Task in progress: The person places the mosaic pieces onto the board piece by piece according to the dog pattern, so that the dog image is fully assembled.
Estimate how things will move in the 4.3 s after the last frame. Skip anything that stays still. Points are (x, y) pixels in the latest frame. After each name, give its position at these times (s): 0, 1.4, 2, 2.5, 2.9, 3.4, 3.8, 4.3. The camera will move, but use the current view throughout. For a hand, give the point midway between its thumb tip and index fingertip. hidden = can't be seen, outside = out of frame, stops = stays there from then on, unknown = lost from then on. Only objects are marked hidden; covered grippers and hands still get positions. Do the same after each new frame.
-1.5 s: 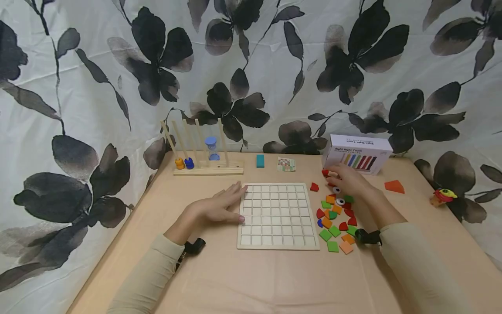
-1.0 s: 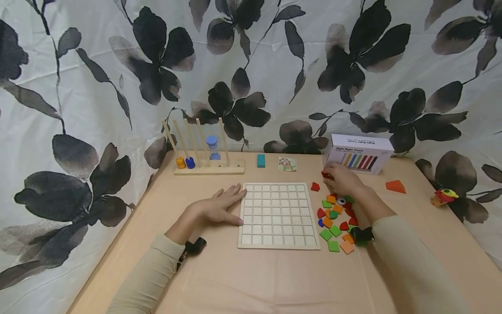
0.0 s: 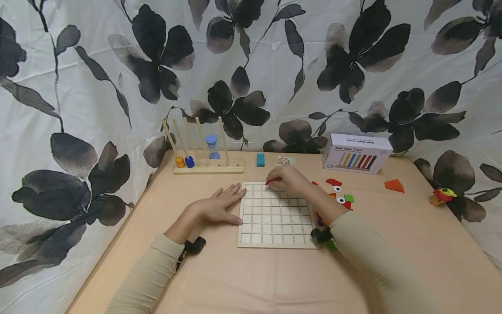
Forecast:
orange square tile: (331, 198) (331, 198) (331, 198) (328, 194) (298, 177) (273, 181) (267, 186) (267, 186)
right hand: (267, 184) (304, 177) (331, 198) (326, 196) (297, 179) (272, 182) (266, 187) (267, 187)

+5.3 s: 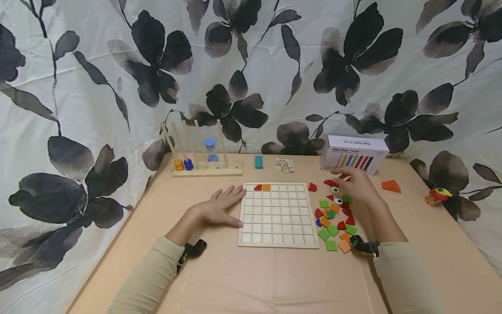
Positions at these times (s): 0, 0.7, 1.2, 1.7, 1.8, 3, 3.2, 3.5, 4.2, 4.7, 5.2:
red quarter-circle tile: (335, 185) (335, 184) (318, 169) (278, 179) (276, 183) (274, 187) stops
red quarter-circle tile: (312, 186) (312, 186) (312, 186) (312, 186) (312, 186) (312, 186) (312, 186) (312, 186) (310, 184) (261, 188) (249, 193)
right hand: (332, 176) (334, 183) (317, 168) (276, 176) (274, 180) (282, 176) (299, 168) (313, 172) (308, 184) (260, 190) (247, 194)

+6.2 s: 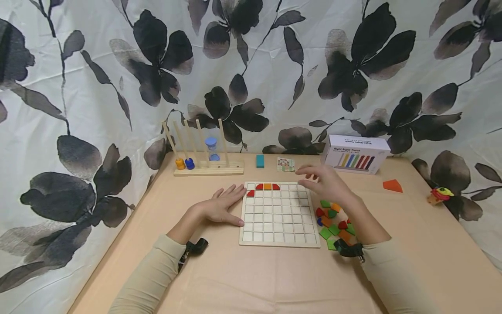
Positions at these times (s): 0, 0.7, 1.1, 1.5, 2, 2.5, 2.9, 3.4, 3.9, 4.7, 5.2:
round white eye tile: (338, 191) (338, 191) (337, 194) (338, 194) (311, 176) (262, 188) (257, 196) stops
right hand: (295, 179) (336, 185) (336, 193) (337, 192) (310, 175) (260, 186) (255, 193) (254, 194) (259, 189) (329, 195) (328, 202)

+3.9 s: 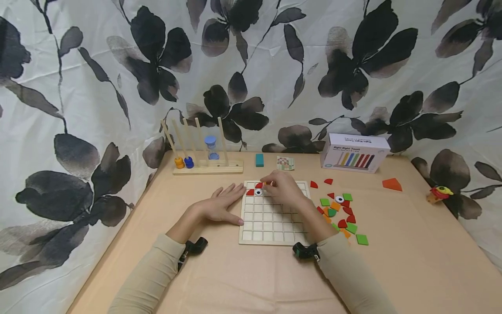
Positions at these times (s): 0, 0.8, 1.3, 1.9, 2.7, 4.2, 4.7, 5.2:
small red triangle tile: (331, 195) (331, 195) (331, 195) (320, 176) (269, 191) (266, 195) stops
right hand: (261, 185) (330, 189) (329, 196) (320, 176) (269, 189) (307, 177) (339, 195) (336, 203)

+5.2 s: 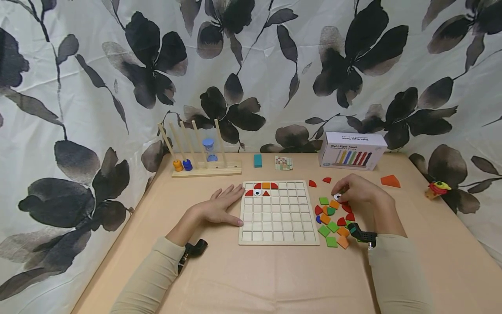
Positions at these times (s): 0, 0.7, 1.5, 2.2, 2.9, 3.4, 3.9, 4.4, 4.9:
round white eye tile: (338, 196) (311, 180) (275, 194) stops
red quarter-circle tile: (327, 180) (327, 180) (327, 180) (327, 180) (327, 180) (326, 183) (326, 187) (323, 187) (295, 192)
right hand: (335, 198) (310, 180) (274, 191) (277, 189) (322, 178) (326, 185) (325, 189) (321, 190) (293, 196)

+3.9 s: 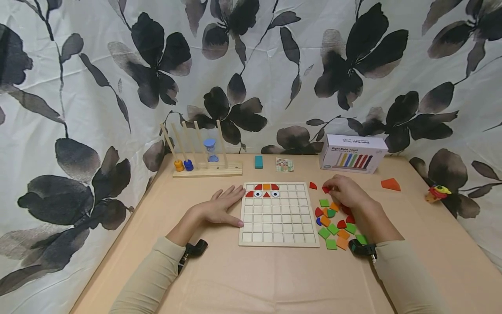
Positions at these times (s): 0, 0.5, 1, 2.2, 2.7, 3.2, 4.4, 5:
red quarter-circle tile: (326, 189) (324, 189) (296, 193) (287, 200) stops
green square tile: (350, 200) (350, 200) (350, 200) (350, 200) (350, 200) (352, 202) (256, 205) (251, 209)
right hand: (325, 191) (321, 192) (293, 197) (288, 197) (337, 190) (354, 202) (256, 208) (250, 212)

